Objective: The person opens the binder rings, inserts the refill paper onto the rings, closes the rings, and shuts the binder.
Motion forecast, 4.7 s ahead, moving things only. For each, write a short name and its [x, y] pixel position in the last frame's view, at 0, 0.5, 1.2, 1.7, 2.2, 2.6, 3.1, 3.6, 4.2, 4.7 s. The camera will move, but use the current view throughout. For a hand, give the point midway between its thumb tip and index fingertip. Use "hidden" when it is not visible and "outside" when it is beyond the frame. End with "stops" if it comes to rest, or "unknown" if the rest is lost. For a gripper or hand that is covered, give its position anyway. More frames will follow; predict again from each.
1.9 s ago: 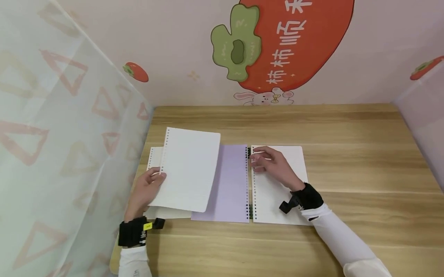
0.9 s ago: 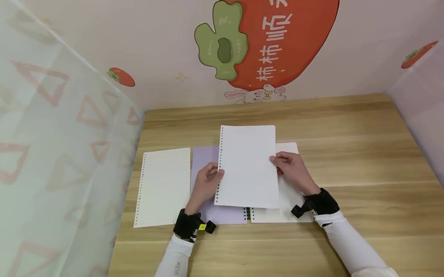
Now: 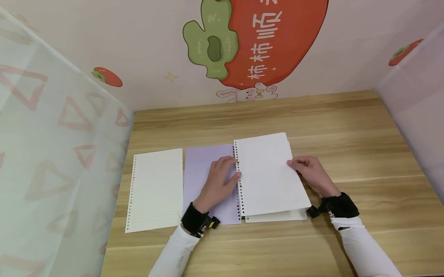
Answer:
left hand: [235, 168] [240, 167] [242, 165] [242, 166] [242, 167] [242, 167] [241, 164] [242, 165] [243, 180] [244, 211]

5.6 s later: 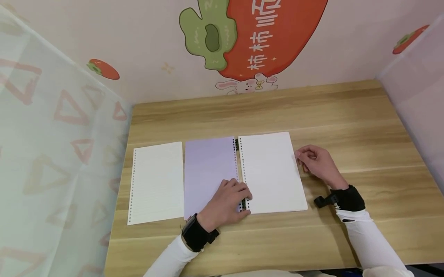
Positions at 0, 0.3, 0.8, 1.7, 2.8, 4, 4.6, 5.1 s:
white punched refill sheet: [157, 182] [157, 182] [157, 182] [157, 182] [157, 182] [152, 180] [147, 177] [161, 169]
left hand: [247, 208] [248, 207] [206, 178] [133, 179] [123, 174] [122, 176] [116, 173] [131, 165]
right hand: [294, 155] [284, 148] [239, 150] [175, 208] [173, 213] [171, 213] [172, 183] [183, 164]

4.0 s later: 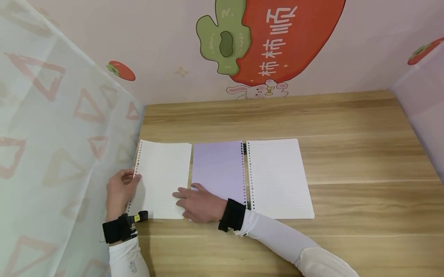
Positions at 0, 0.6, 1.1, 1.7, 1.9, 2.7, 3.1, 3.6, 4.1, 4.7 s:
white punched refill sheet: [161, 179] [157, 176] [171, 169] [219, 168] [231, 169] [269, 174] [276, 176] [279, 177] stops
left hand: [132, 174] [126, 171] [141, 164] [188, 167] [201, 167] [234, 170] [239, 168] [246, 163] [249, 164] [250, 163]
right hand: [178, 213] [180, 183] [192, 166] [233, 160] [246, 164] [284, 170] [290, 173] [292, 173] stops

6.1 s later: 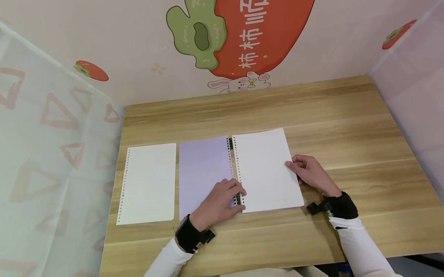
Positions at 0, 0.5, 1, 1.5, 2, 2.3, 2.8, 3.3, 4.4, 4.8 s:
left hand: [242, 204] [243, 208] [239, 197] [190, 172] [149, 172] [129, 178] [119, 181] [116, 181] [117, 180] [113, 179]
right hand: [286, 167] [291, 161] [278, 151] [249, 143] [209, 158] [184, 177] [167, 203] stops

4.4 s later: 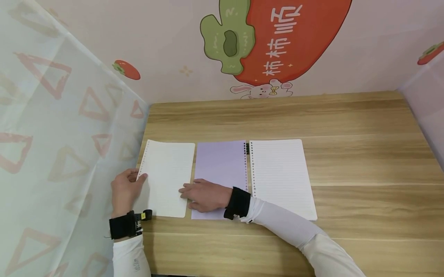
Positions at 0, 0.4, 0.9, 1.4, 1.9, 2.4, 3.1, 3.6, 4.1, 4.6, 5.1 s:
white punched refill sheet: [165, 178] [166, 178] [161, 176] [165, 174] [180, 167] [209, 164] [254, 172] [273, 175] [282, 177] stops
left hand: [138, 173] [135, 172] [130, 171] [136, 168] [151, 164] [180, 165] [222, 172] [238, 174] [243, 174] [249, 168] [252, 164]
right hand: [181, 202] [181, 203] [184, 186] [190, 169] [199, 164] [226, 162] [274, 169] [291, 173] [300, 174] stops

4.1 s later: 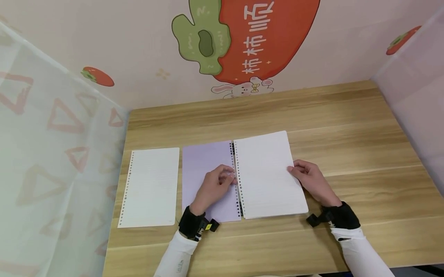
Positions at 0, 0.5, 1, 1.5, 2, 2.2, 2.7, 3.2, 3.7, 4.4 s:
left hand: [231, 174] [236, 168] [238, 164] [239, 164] [234, 177] [238, 187] [243, 199] [244, 206] [243, 205] [216, 190]
right hand: [286, 170] [287, 170] [287, 168] [287, 169] [289, 172] [290, 173] [291, 172] [293, 170] [293, 166] [255, 160]

